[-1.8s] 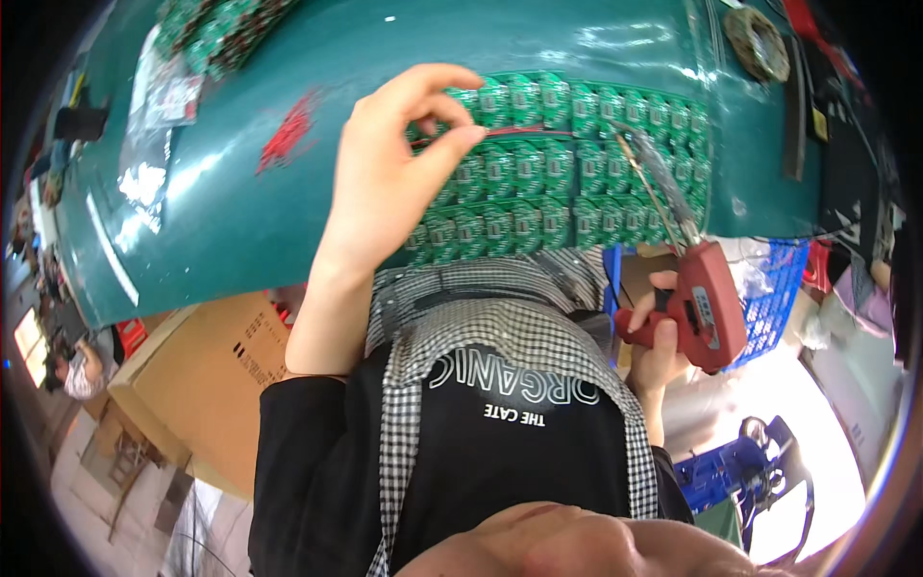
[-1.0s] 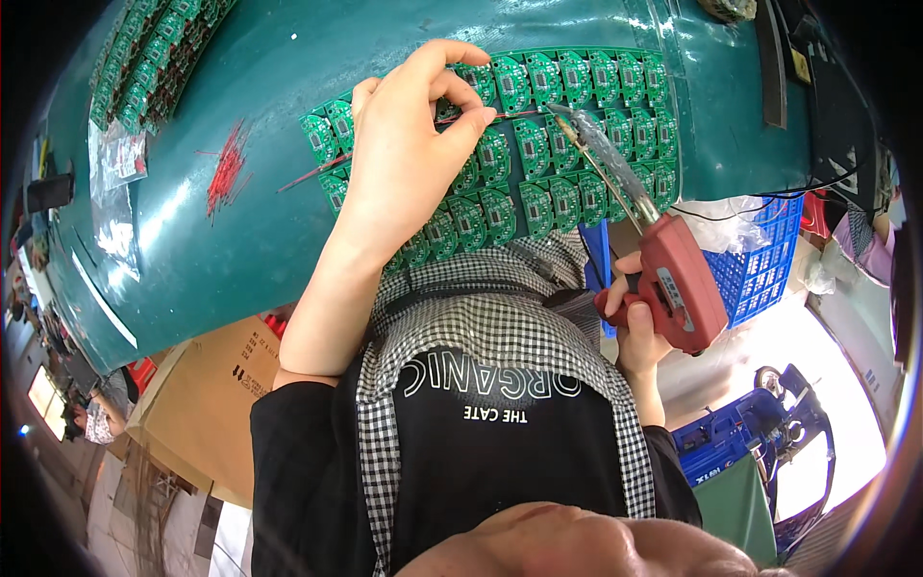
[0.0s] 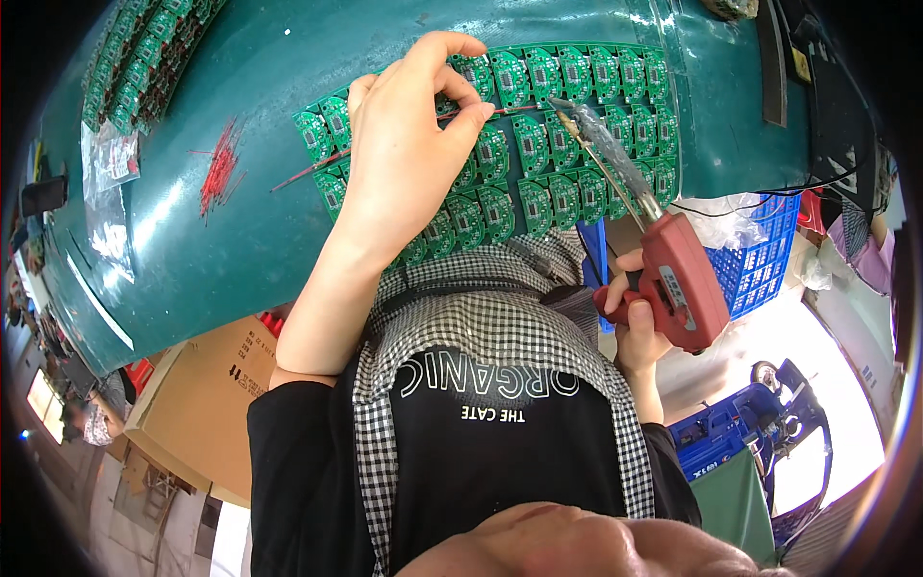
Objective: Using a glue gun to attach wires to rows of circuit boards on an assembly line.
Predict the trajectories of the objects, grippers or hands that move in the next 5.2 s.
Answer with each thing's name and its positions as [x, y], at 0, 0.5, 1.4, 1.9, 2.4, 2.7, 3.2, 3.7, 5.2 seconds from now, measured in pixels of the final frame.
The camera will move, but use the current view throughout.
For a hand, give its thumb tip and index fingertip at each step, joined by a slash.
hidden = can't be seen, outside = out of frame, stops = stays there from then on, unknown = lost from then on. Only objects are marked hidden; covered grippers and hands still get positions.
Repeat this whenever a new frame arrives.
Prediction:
red soldering gun: [684, 259] [683, 259] [671, 255] [665, 255] [664, 259] [673, 262] [667, 260] [683, 263] [780, 215]
left hand: [476, 105]/[474, 59] [484, 110]/[478, 61] [483, 106]/[474, 55] [480, 106]/[471, 56] [481, 106]/[472, 56] [480, 106]/[470, 55] [478, 101]/[470, 53] [476, 99]/[470, 50] [198, 150]/[193, 143]

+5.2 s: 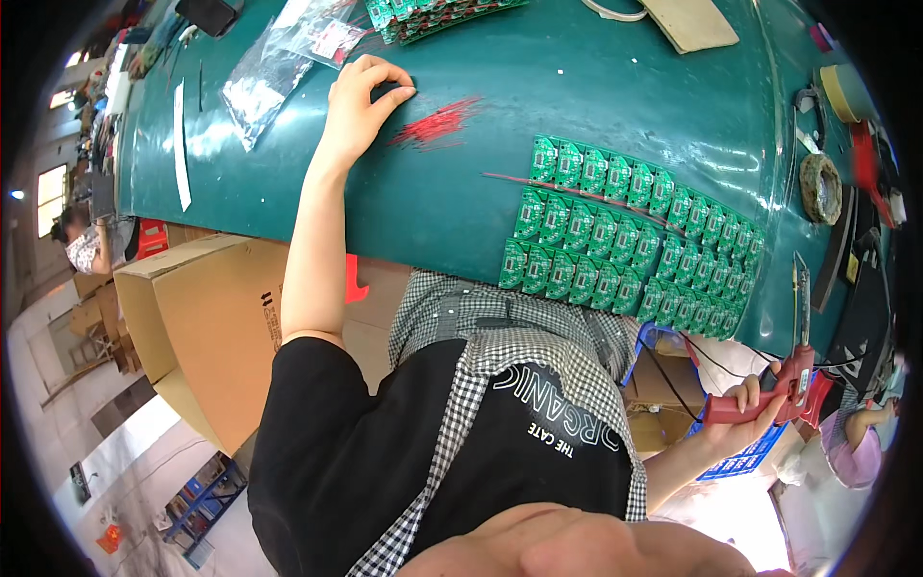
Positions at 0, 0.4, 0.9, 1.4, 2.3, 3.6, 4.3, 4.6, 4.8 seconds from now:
red soldering gun: [793, 375] [789, 379] [739, 389] [757, 387] [738, 382] [739, 382] [762, 360] [766, 365] [767, 367]
short red wire: hidden [422, 93] [496, 200] [528, 200] [681, 230] [675, 230] [692, 337] [687, 347] [687, 346]
left hand: [408, 91]/[407, 82] [409, 89]/[407, 83] [465, 186]/[471, 181] [512, 196]/[517, 157] [657, 219]/[684, 189] [659, 212]/[671, 179] [674, 326]/[699, 283] [670, 335]/[695, 291] [671, 333]/[690, 288]
right hand: [782, 399]/[788, 363] [778, 405]/[784, 369] [715, 423]/[723, 378] [734, 414]/[750, 374] [707, 406]/[723, 368] [712, 406]/[717, 370] [698, 361]/[742, 343] [700, 359]/[747, 348] [705, 358]/[750, 350]

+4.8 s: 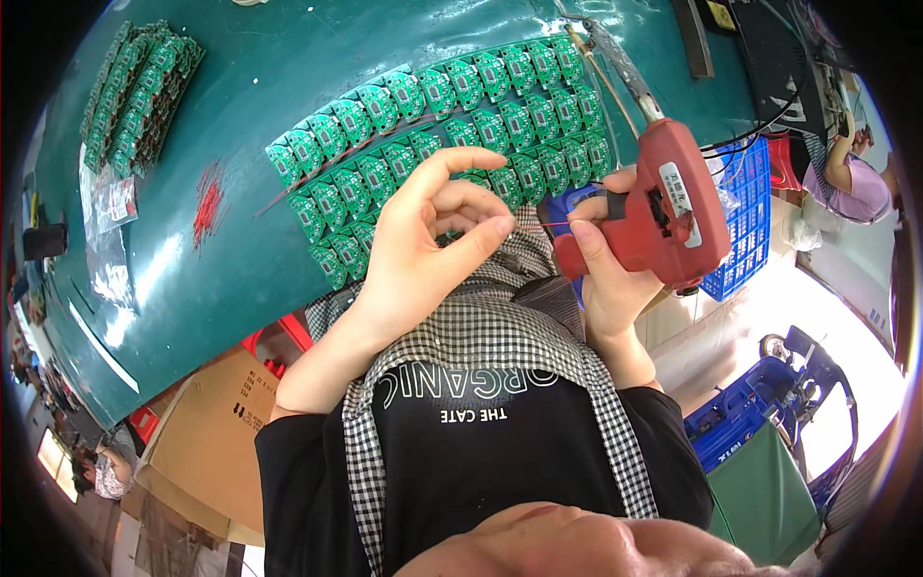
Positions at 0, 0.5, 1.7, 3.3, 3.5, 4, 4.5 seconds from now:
red soldering gun: [668, 179] [663, 179] [656, 158] [631, 156] [633, 156] [653, 159] [635, 157]
short red wire: [538, 224] [535, 208] [542, 206] [537, 214] [538, 214] [565, 212] [540, 215]
left hand: [508, 224]/[497, 163] [495, 210]/[480, 151] [515, 212]/[498, 156] [527, 219]/[508, 160] unknown
right hand: [577, 219]/[631, 174] [570, 223]/[629, 174] [564, 209]/[615, 159] [544, 218]/[591, 158] [544, 217]/[588, 159] [558, 215]/[613, 162] [547, 219]/[598, 161]

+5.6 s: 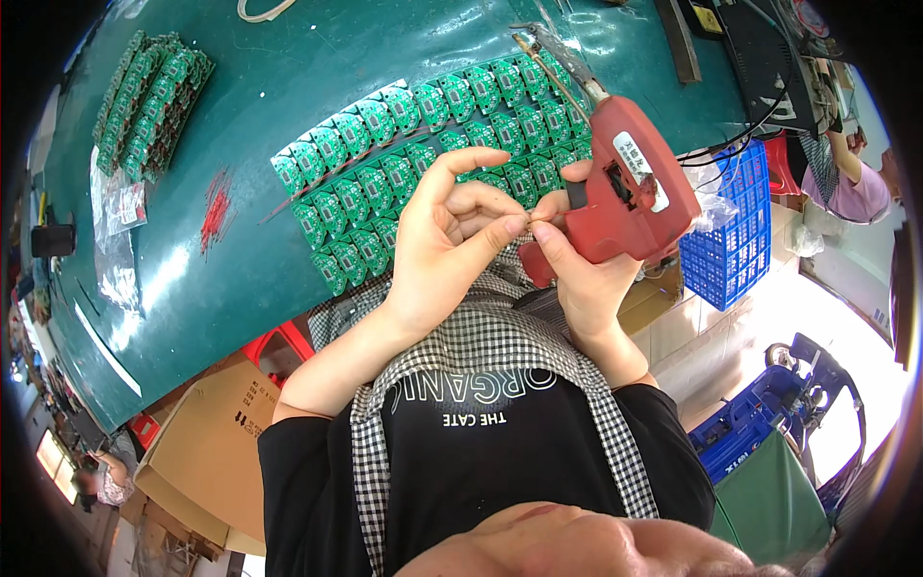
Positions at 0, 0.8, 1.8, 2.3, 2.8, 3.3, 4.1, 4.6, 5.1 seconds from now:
red soldering gun: [623, 159] [717, 166] [645, 221] [629, 221] [619, 230] stops
short red wire: [532, 216] [501, 211] [453, 125] stops
left hand: [520, 224]/[500, 157] [485, 211]/[458, 148] [416, 135]/[421, 87] [415, 134]/[418, 86] [415, 134]/[418, 87] [417, 134]/[418, 88] [418, 134]/[419, 89] [414, 131]/[427, 86] [413, 131]/[427, 87]
right hand: [538, 224]/[593, 164] [649, 198]/[690, 159] [619, 267]/[622, 216] [607, 271]/[604, 222] [591, 273]/[595, 226] [583, 282]/[595, 228] [598, 279]/[596, 227] [596, 270]/[590, 230] [591, 269]/[598, 223]

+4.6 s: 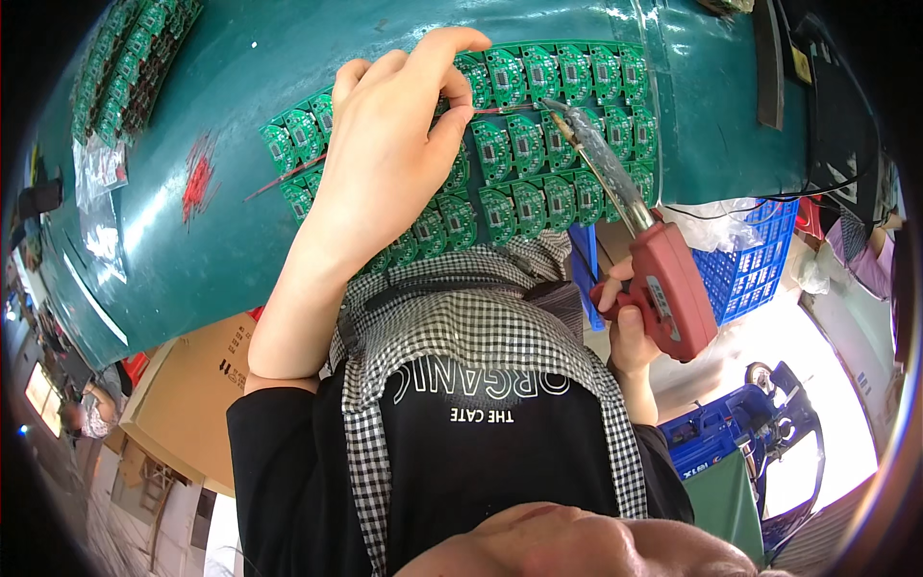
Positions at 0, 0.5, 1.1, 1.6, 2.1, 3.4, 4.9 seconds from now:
red soldering gun: [663, 265] [659, 266] [669, 265] [667, 264] [666, 266] [661, 264] [698, 268]
short red wire: [500, 108] [502, 109] [509, 109] [518, 110] [528, 109] [526, 109] hidden
left hand: [455, 106]/[483, 55] [454, 107]/[484, 56] [475, 113]/[497, 92] [487, 121]/[507, 103] [474, 130]/[512, 107] [482, 137]/[510, 109] [215, 193]/[208, 193]
right hand: [627, 311]/[628, 254] [622, 307]/[637, 248] [631, 314]/[636, 251] [622, 315]/[635, 254] [631, 313]/[628, 253] [618, 311]/[630, 246] [660, 306]/[677, 257]

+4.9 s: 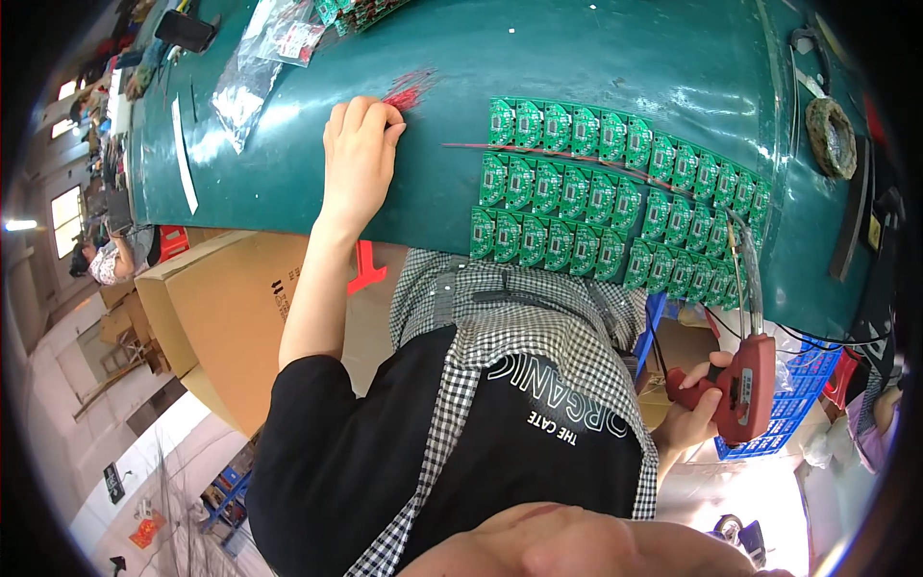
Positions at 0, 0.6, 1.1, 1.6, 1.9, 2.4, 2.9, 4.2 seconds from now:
red soldering gun: [750, 366] [745, 377] [742, 370] [738, 368] [735, 365] [722, 364] [718, 370] [751, 369]
short red wire: [402, 114] [691, 195] [707, 205] [709, 208] [707, 208] [706, 205] [705, 206] hidden
left hand: [399, 123]/[394, 119] [643, 200]/[675, 191] [664, 206]/[696, 200] [668, 208]/[700, 203] [667, 209]/[698, 204] [667, 209]/[697, 203] [665, 210]/[697, 205] [389, 121]/[385, 117]
right hand: [714, 386]/[735, 356] [708, 398]/[733, 361] [709, 395]/[722, 353] [703, 391]/[716, 349] [702, 388]/[715, 346] [676, 382]/[716, 346] [666, 376]/[703, 349] [717, 388]/[737, 357]

